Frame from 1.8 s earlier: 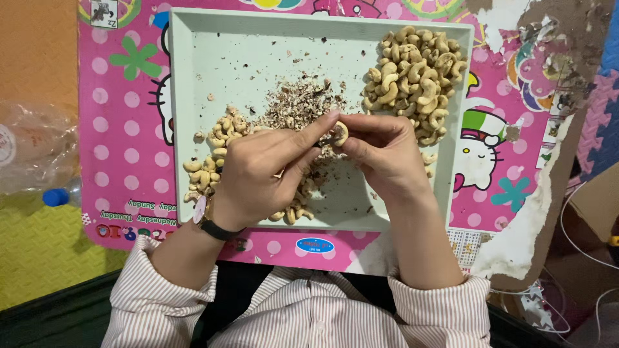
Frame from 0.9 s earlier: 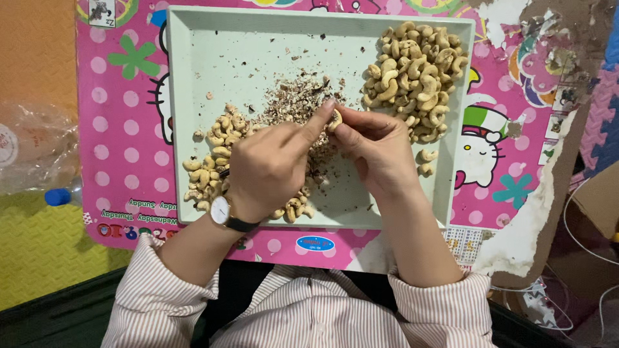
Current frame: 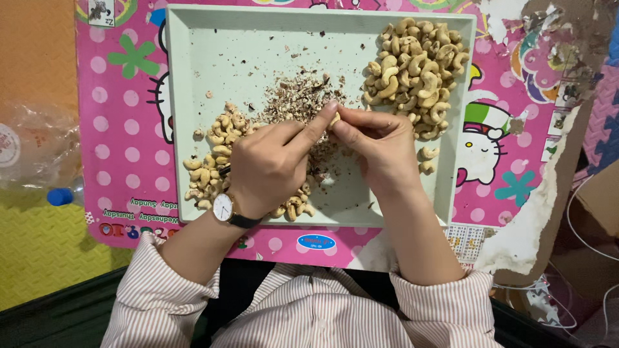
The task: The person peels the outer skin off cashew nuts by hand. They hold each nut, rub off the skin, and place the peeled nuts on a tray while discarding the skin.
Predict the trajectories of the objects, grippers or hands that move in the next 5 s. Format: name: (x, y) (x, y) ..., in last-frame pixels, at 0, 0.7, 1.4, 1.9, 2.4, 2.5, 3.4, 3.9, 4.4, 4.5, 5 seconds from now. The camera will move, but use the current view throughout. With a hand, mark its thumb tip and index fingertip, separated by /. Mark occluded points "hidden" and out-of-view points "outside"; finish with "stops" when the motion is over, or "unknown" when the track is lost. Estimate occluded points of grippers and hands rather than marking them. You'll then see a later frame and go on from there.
small black-handled peeling knife: (302, 137) (296, 132) (292, 154) (295, 152) hidden hidden hidden hidden (293, 152) stops
cashew nut: (335, 119) (333, 115) (342, 108) (336, 118) (346, 123) stops
left hand: (294, 129)/(330, 109) (298, 125)/(314, 96) (313, 139)/(325, 106) (312, 136)/(325, 104) (306, 149)/(329, 128) (308, 150)/(332, 129) (305, 150)/(334, 138) (309, 149)/(336, 136) (301, 147)/(335, 132) (299, 146)/(335, 130) (310, 146)/(333, 132)
right hand: (337, 129)/(340, 110) (339, 128)/(331, 100) (350, 115)/(349, 95) (336, 138)/(345, 94) (345, 145)/(353, 109) (345, 145)/(352, 109) (343, 150)/(354, 120) (340, 148)/(353, 117) (341, 142)/(355, 114) (339, 141)/(353, 113) (345, 146)/(358, 115)

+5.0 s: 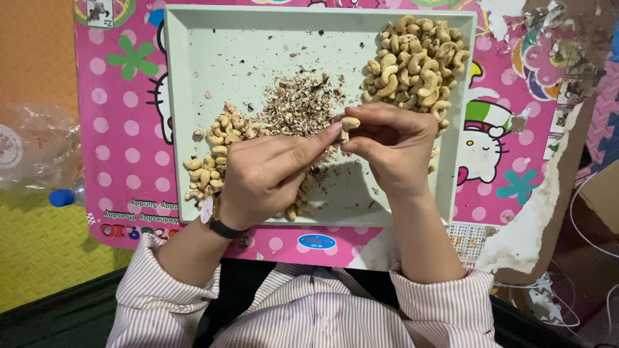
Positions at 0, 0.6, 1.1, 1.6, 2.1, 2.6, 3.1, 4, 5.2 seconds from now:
cashew nut: (347, 127) (346, 125) (340, 130) (341, 127) (337, 130) (334, 129) (340, 127) (334, 130) (339, 108)
left hand: (309, 146)/(332, 132) (298, 144)/(333, 128) (301, 141)/(325, 131) (311, 143)/(327, 124) (312, 145)/(321, 122) (313, 142)/(323, 122) (319, 150)/(319, 126) (313, 140)/(319, 124) (320, 143)/(329, 108)
right hand: (344, 146)/(357, 115) (342, 144)/(356, 116) (338, 150)/(348, 118) (334, 146)/(345, 112) (340, 148)/(339, 113) (333, 147)/(337, 114) (338, 146)/(344, 114) (335, 147)/(337, 114) (341, 124)/(346, 93)

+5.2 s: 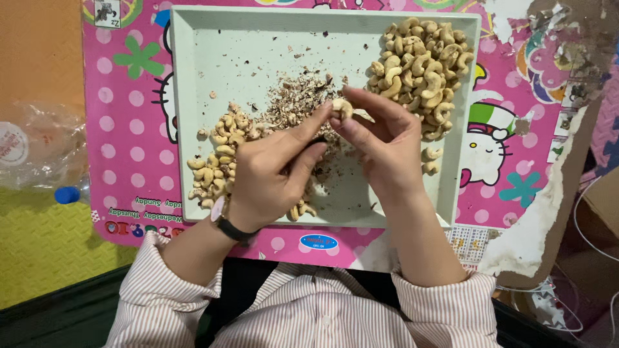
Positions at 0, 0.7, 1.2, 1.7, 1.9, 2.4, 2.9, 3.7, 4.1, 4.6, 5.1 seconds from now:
small black-handled peeling knife: (300, 155) (298, 149) (301, 144) (290, 151) (285, 151) (290, 148) (294, 145) (289, 146) (296, 143) (289, 147) (292, 148)
cashew nut: (343, 107) (336, 115) (335, 115) (335, 114) (334, 113) (336, 111) (334, 111) (331, 114) stops
left hand: (324, 142)/(333, 108) (315, 132)/(326, 101) (316, 128)/(328, 100) (321, 131)/(331, 99) (319, 129)/(329, 99) (313, 120)/(332, 97) (315, 127)/(323, 96) (308, 128)/(324, 105) (313, 129)/(323, 104) (309, 133)/(322, 118) (316, 132)/(325, 118)
right hand: (345, 124)/(350, 93) (336, 132)/(348, 106) (334, 133)/(348, 107) (331, 133)/(348, 110) (332, 134)/(348, 110) (335, 127)/(349, 109) (336, 128)/(347, 108) (333, 130)/(344, 108) (331, 131)/(344, 110) (329, 133)/(341, 109) (336, 127)/(341, 108)

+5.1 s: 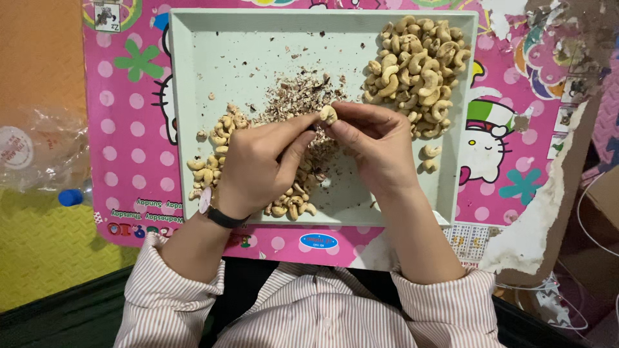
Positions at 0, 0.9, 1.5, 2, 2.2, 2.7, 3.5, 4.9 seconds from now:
small black-handled peeling knife: (289, 147) (276, 143) (275, 137) (261, 131) (251, 124) (207, 107) (148, 101) (289, 163)
cashew nut: (328, 115) (326, 125) (324, 139) (372, 102) (427, 74) hidden hidden hidden
left hand: (313, 131)/(322, 117) (315, 135)/(319, 117) (311, 131)/(319, 120) (295, 130)/(306, 104) (289, 123)/(295, 103) (245, 98)/(253, 86) (171, 78)/(191, 57) (312, 149)/(329, 123)
right hand: (334, 126)/(338, 107) (341, 124)/(325, 122) (333, 133)/(322, 144) (378, 107)/(379, 95) (437, 74)/(436, 67) (361, 161)/(294, 119) (250, 122)/(250, 126) (350, 119)/(345, 110)

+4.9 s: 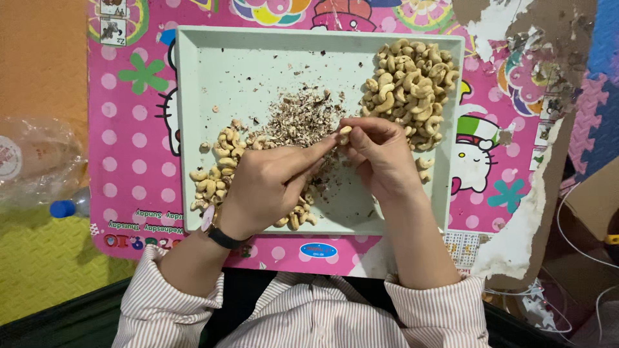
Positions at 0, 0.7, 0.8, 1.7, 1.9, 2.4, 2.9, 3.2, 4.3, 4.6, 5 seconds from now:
small black-handled peeling knife: (295, 175) hidden hidden hidden hidden hidden hidden hidden hidden (274, 158) (287, 149)
cashew nut: (344, 133) (340, 131) (339, 129) (337, 124) (335, 122) (336, 118) (337, 122) (339, 128) (337, 135) (334, 134) (339, 135)
left hand: (316, 161)/(335, 138) (313, 158)/(334, 141) (312, 157)/(335, 137) (311, 155)/(332, 134) (305, 152)/(328, 127) (312, 148)/(332, 122) (313, 147)/(331, 122) (315, 153)/(331, 123) (313, 147)/(333, 122) (307, 142)/(333, 118) (313, 137)/(338, 119)
right hand: (351, 134)/(346, 124) (352, 129)/(344, 124) (350, 130)/(344, 125) (344, 127)/(340, 127) (343, 119)/(341, 119) (345, 119)/(341, 113) (346, 124)/(343, 114) (349, 125)/(340, 119) (344, 129)/(337, 128) (345, 125)/(336, 127) (348, 131)/(339, 129)

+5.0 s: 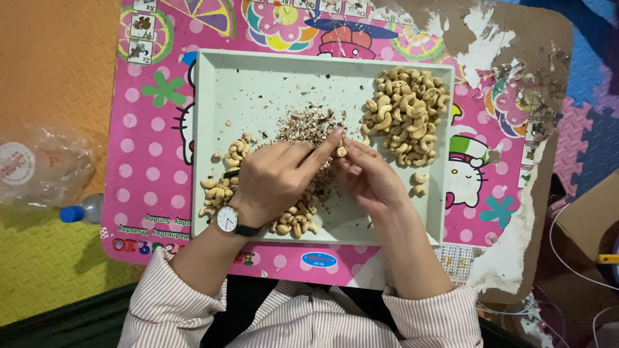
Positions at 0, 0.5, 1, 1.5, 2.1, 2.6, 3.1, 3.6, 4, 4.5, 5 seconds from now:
left hand: (319, 150)/(342, 133) (315, 158)/(338, 140) (316, 146)/(341, 132) (313, 158)/(334, 138) (313, 150)/(337, 137) (317, 159)/(336, 140) (316, 159)/(331, 134) (322, 155)/(335, 133) (319, 157)/(336, 139) (319, 154)/(334, 136) (305, 140)/(322, 118)
right hand: (349, 146)/(341, 145) (346, 148)/(340, 146) (344, 150)/(336, 146) (345, 152)/(338, 144) (345, 153)/(335, 147) (343, 154)/(337, 140) (337, 160)/(335, 140) (338, 157)/(337, 140) (331, 156)/(340, 138) (328, 157)/(338, 139) (338, 152)/(335, 134)

